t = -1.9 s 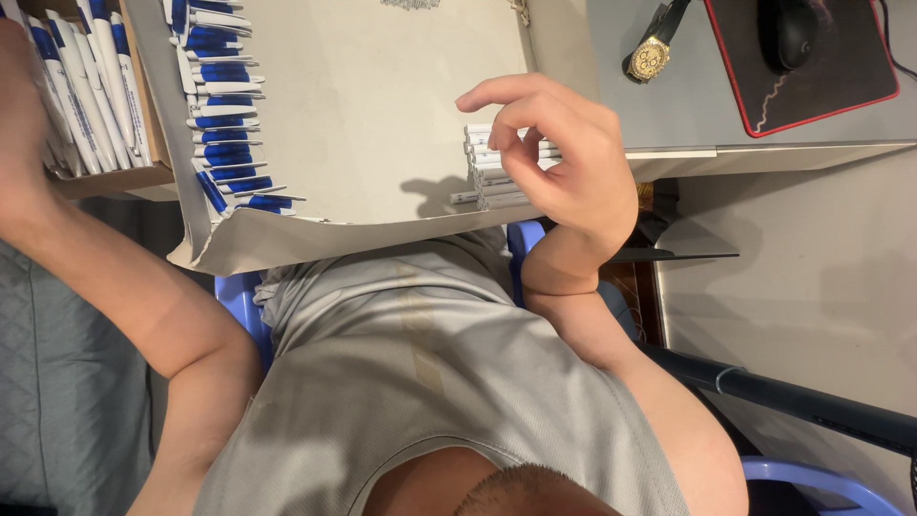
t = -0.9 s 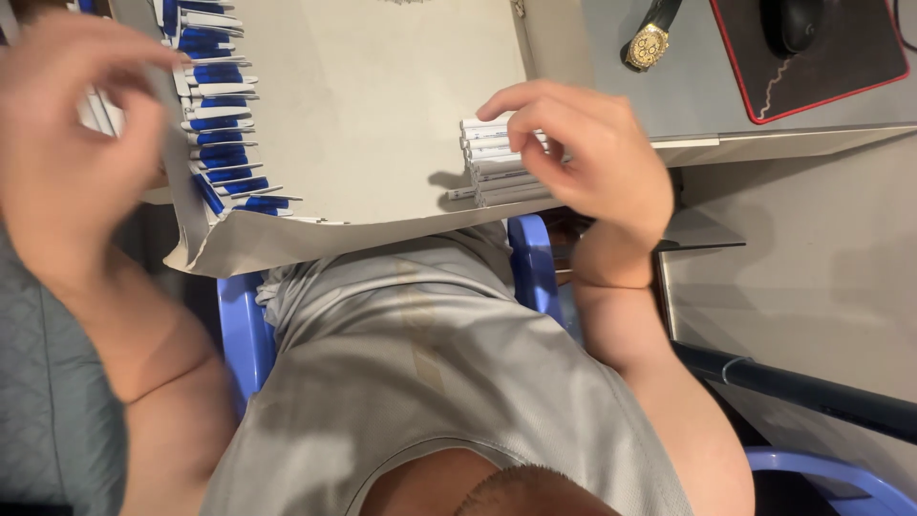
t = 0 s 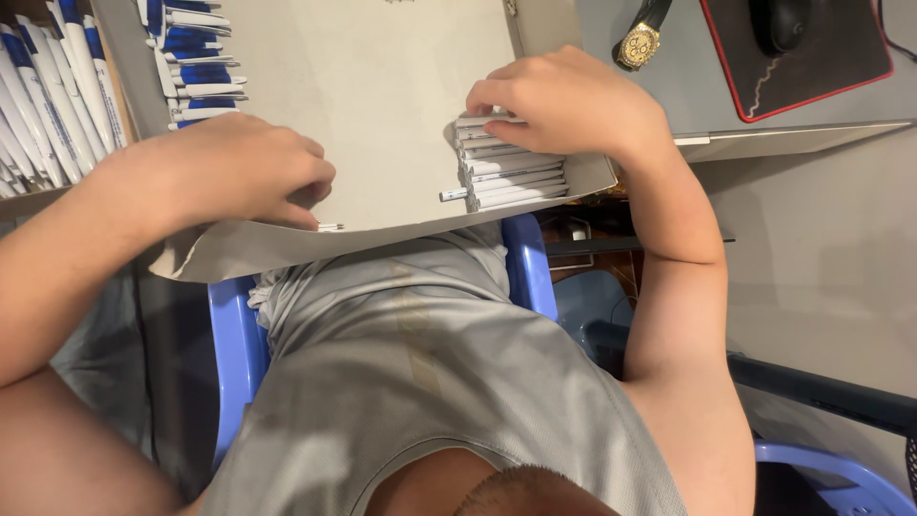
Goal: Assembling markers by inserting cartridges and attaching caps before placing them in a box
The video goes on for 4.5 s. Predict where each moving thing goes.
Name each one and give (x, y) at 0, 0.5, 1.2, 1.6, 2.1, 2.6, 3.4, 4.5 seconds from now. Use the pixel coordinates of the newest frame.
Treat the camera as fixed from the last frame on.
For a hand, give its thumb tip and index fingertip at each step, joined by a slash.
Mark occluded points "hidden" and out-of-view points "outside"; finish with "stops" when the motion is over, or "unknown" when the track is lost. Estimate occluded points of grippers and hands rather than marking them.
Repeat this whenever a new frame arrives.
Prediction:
thin white ink refill: hidden (324, 226) (326, 231) (328, 230) (380, 166) (443, 87) (453, 103) (451, 105)
left hand: (308, 225)/(295, 204) (303, 238)/(290, 216) (301, 221)/(294, 231) (314, 217)/(297, 227) (372, 159)/(362, 165) (422, 71)/(421, 73) (344, 32)/(323, 19) (349, 42)/(341, 27)
right hand: (497, 120)/(487, 113) (494, 129)/(489, 122) (482, 103)/(478, 110) (479, 110)/(476, 115) (481, 106)/(475, 115) (463, 117)/(455, 104) (465, 111)/(500, 123) (466, 112)/(486, 125)

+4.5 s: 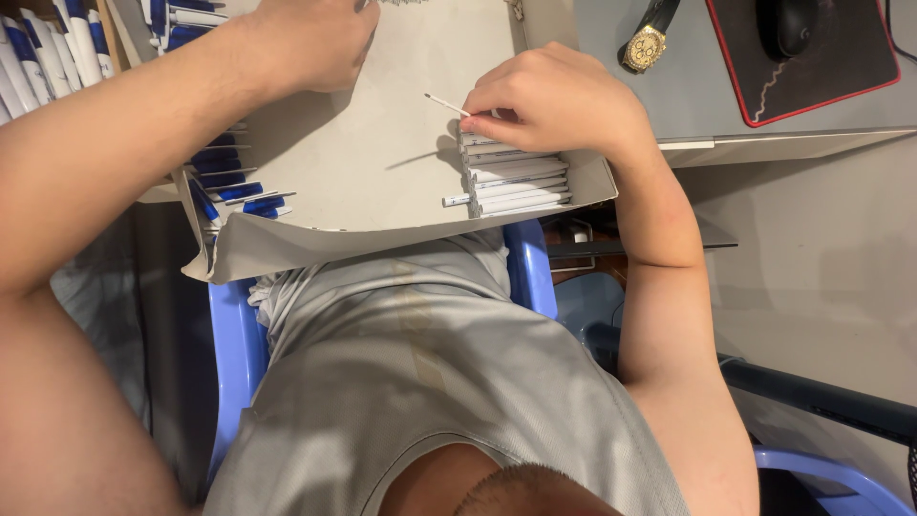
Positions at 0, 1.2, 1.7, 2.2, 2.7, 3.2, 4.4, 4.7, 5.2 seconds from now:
thin white ink refill: (456, 109) (454, 109) (455, 108) (463, 104) (445, 111) (434, 138) (436, 152) (449, 169) (438, 53)
left hand: (354, 42)/(346, 27) (351, 51)/(305, 52) unknown
right hand: (470, 116)/(490, 129) (469, 116)/(502, 131) (470, 116)/(500, 129) (473, 111)/(500, 123) (480, 117)/(460, 110) (482, 145)/(452, 128) (477, 144)/(440, 135) (480, 155)/(452, 152) (486, 372)/(494, 350)

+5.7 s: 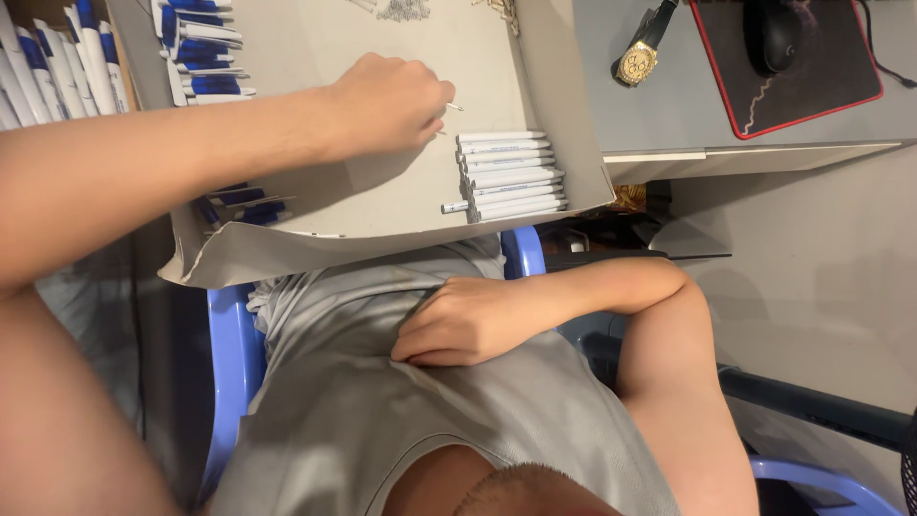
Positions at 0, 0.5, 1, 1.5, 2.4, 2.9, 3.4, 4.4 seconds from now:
thin white ink refill: (450, 105) (468, 124) (470, 131) (442, 127) (351, 114) (371, 134) (312, 140) (367, 169)
small metal spring: hidden hidden hidden hidden (373, 118) (382, 135) (389, 144) (379, 169)
white pen barrel: (502, 136) (502, 136) (502, 136) (482, 105) (460, 123) (465, 149) (470, 145) (454, 166)
left hand: (430, 116)/(416, 112) (446, 133)/(438, 132) (454, 134)/(441, 127) (432, 96)/(431, 81) (376, 135)/(361, 90) (298, 137)/(332, 129) (367, 134)/(329, 143) (374, 165)/(354, 153)
right hand: (413, 361)/(400, 361) (461, 346)/(457, 338) (498, 182)/(497, 192) (504, 149)/(494, 157) (492, 131)/(466, 115) (498, 152)/(473, 145) (501, 152)/(474, 143) (478, 166)/(455, 160)

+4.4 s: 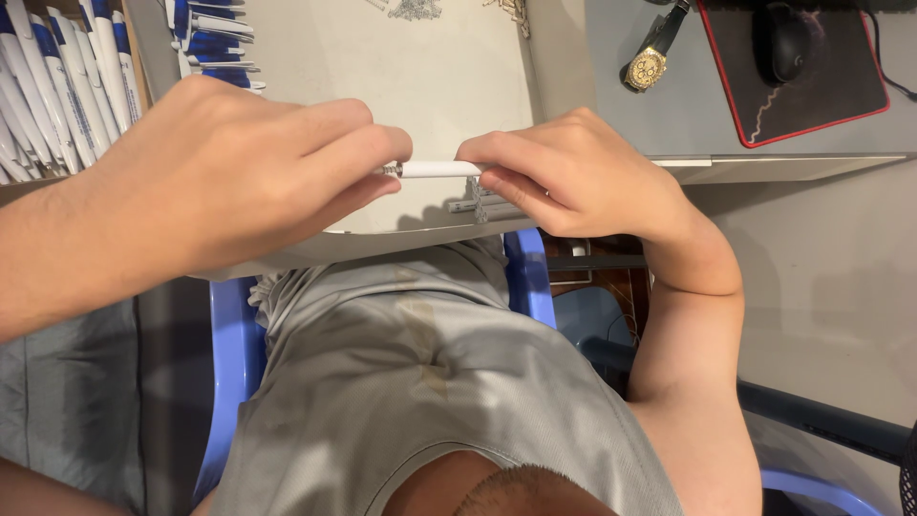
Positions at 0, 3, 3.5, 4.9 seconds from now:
white pen barrel: (466, 169) (415, 171) (417, 171) hidden
left hand: (388, 166)/(369, 154) (410, 178)/(412, 168) (410, 182)/(396, 180) (413, 184)/(399, 178)

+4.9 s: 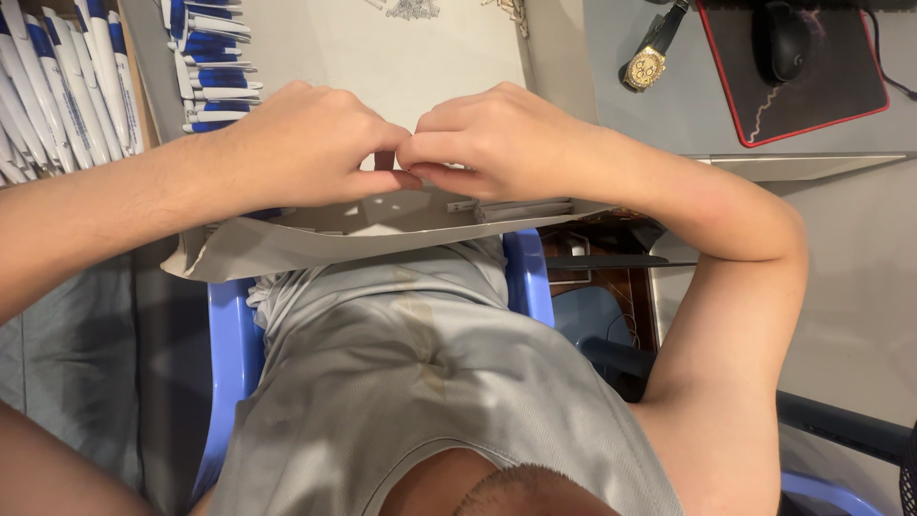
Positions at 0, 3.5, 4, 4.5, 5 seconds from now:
blue pen cap with white clip: hidden (258, 36) (346, 122) (347, 155) (367, 151)
left hand: (412, 182)/(399, 176) (252, 45)/(224, 43) (331, 129)/(317, 115) (349, 164)/(345, 146) (368, 156)/(380, 122)
right hand: (420, 159)/(418, 164) (417, 150)/(424, 152) (409, 146)/(424, 137) (415, 159)/(418, 150) (438, 125)/(407, 120)

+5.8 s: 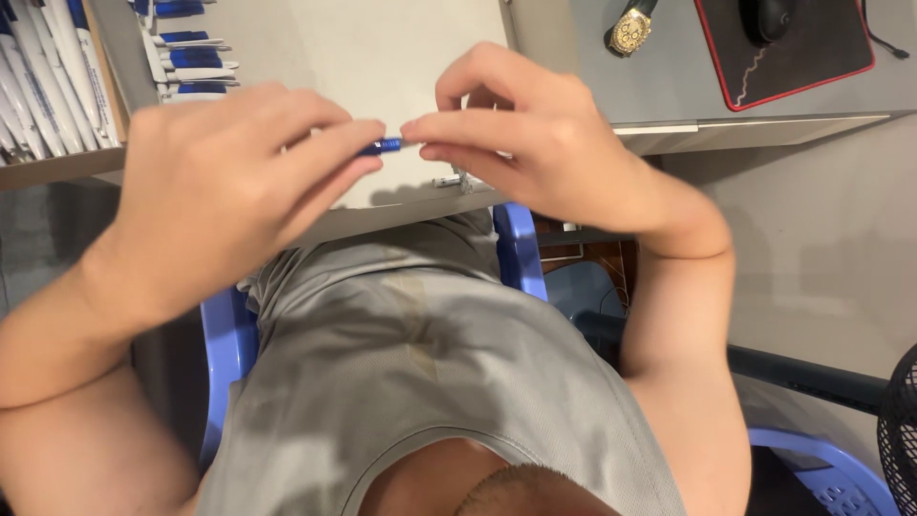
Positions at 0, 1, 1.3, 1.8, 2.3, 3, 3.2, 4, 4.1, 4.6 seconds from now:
white pen barrel: hidden hidden (437, 138) (434, 143) (443, 146) (465, 151) (434, 125) (432, 110) (431, 108) (435, 119)
blue pen cap with white clip: (375, 148) (374, 143) (380, 142) (381, 149) (378, 151) (376, 153) (333, 127) (316, 127) (318, 126) (322, 135)
left hand: (376, 147)/(368, 130) (393, 145)/(380, 135) (398, 145)/(381, 136) (401, 149)/(392, 144) (400, 157)/(390, 146) (398, 154)/(395, 146) (366, 123)/(365, 118) (355, 121)/(347, 106) (357, 118)/(349, 104) (368, 135)/(353, 116)
right hand: (425, 139)/(407, 126) (399, 135)/(399, 123) (402, 137)/(398, 107) (402, 147)/(398, 117) (416, 153)/(415, 122) (416, 158)/(421, 128) (431, 139)/(439, 106) (492, 90)/(477, 90) (497, 83)/(478, 94) (508, 98)/(490, 129)

